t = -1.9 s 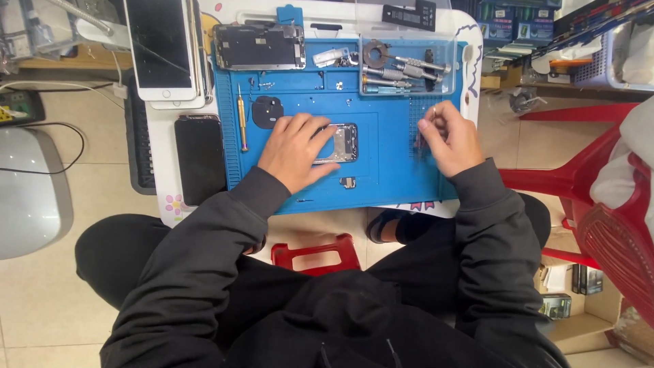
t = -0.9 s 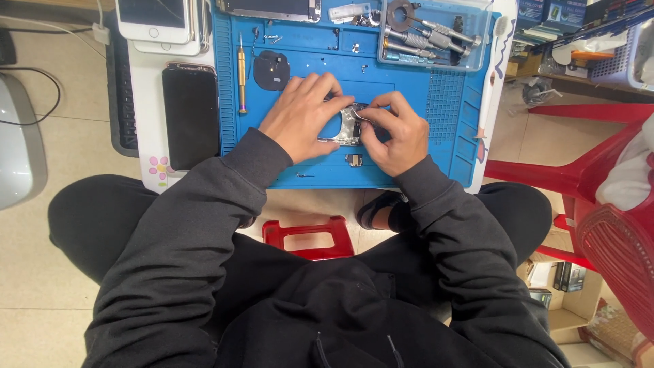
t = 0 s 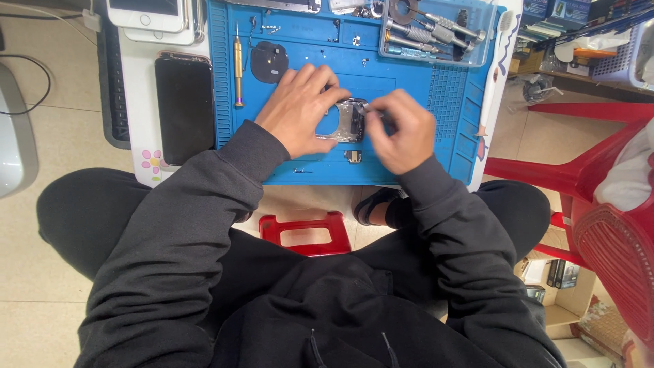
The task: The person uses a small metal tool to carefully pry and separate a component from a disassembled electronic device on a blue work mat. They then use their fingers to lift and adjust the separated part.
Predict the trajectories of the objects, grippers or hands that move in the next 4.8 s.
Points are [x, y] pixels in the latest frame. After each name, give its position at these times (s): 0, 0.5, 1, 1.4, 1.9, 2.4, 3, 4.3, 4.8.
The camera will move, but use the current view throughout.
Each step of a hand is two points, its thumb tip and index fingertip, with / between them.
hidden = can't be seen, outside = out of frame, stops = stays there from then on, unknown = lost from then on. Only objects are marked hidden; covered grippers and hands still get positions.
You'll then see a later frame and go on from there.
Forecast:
curved metal tweezers: [380, 117] [428, 103] [427, 107] [426, 107] [427, 109] [426, 110] [427, 109] [412, 109] [412, 109]
right hand: [374, 110]/[368, 112] [414, 98]/[410, 102] [399, 113]/[410, 119] [396, 109]/[410, 117] [401, 113]/[410, 117] [403, 113]/[409, 117] [401, 114]/[411, 116] [399, 110]/[401, 109] [400, 112]/[402, 111]

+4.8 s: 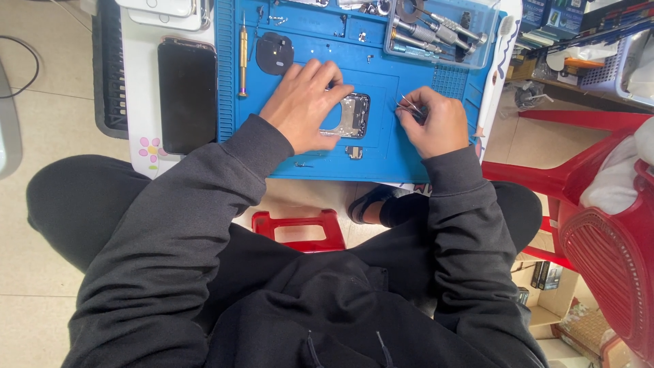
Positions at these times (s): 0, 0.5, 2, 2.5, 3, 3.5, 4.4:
curved metal tweezers: [414, 107] [419, 106] [419, 106] [412, 108] [416, 107] [418, 106] [371, 117]
right hand: [402, 110]/[404, 109] [402, 104]/[408, 109] [401, 107]/[408, 109] [400, 107]/[406, 110] [398, 106]/[404, 107] [402, 109]/[406, 106] [362, 111]/[364, 114]

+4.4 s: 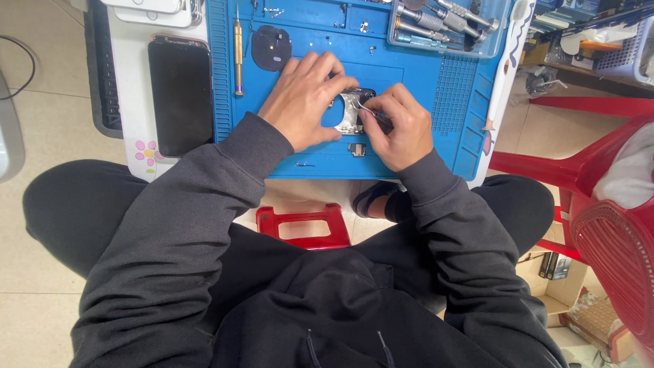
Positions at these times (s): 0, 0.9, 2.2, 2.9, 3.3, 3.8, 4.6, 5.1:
curved metal tweezers: [375, 113] [377, 111] [377, 110] [378, 110] [378, 109] [449, 114] [617, 127] [563, 124]
left hand: [340, 137]/[353, 85] [341, 135]/[352, 87] [338, 137]/[358, 88] [339, 135]/[357, 88] [339, 134]/[358, 84] [358, 123]/[358, 80] [253, 102]/[274, 123] [105, 77]/[95, 100]
right hand: [365, 107]/[367, 110] [364, 105]/[368, 111] [364, 105]/[368, 111] [364, 103]/[368, 111] [365, 106]/[368, 110] [439, 96]/[422, 95] [615, 96]/[628, 83] [571, 110]/[549, 133]

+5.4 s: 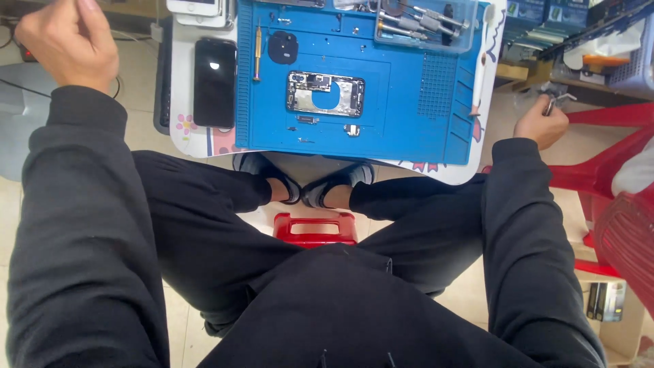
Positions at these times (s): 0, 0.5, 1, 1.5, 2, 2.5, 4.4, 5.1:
curved metal tweezers: [550, 105] [553, 107] [565, 150] [547, 121] [543, 118] [525, 143] hidden hidden
left hand: outside/[87, 32] [76, 20]/[84, 53] [113, 1]/[117, 20] [113, 15]/[118, 45] [109, 45]/[115, 68] [96, 58]/[104, 81] unknown
right hand: [549, 96]/[535, 106] [549, 104]/[542, 108] [563, 144]/[563, 158] [543, 118]/[532, 131] [539, 115]/[531, 124] [518, 126]/[512, 144] unknown

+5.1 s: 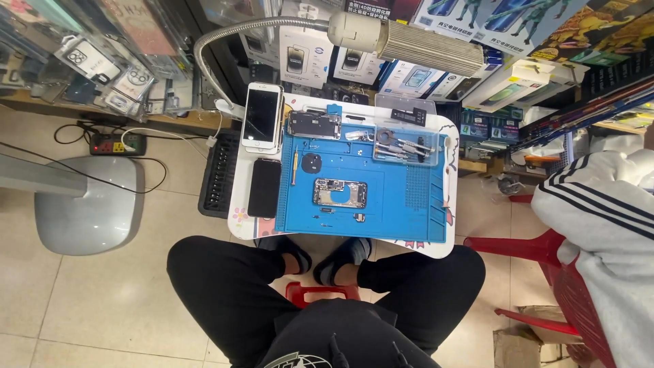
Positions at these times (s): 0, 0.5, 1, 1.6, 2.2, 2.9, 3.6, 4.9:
curved metal tweezers: hidden hidden [478, 268] [496, 318] [514, 323] [498, 219] [470, 164] [411, 187]
small red plastic stool: [322, 294] [322, 294] [322, 294] [322, 294] [322, 294] [326, 316] [331, 291] [325, 291]

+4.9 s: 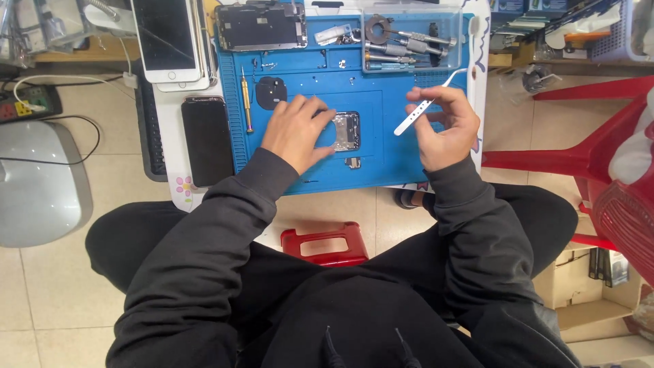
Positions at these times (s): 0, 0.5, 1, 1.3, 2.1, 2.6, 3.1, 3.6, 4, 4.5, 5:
curved metal tweezers: [424, 106] [400, 112] [397, 116] [375, 124] [366, 123] [367, 127] stops
right hand: [408, 100]/[419, 96] [381, 110]/[380, 115] [376, 114]/[375, 115] [353, 120]/[352, 122] [347, 121]/[347, 120] [349, 123]/[349, 122] [348, 121]/[344, 124] stops

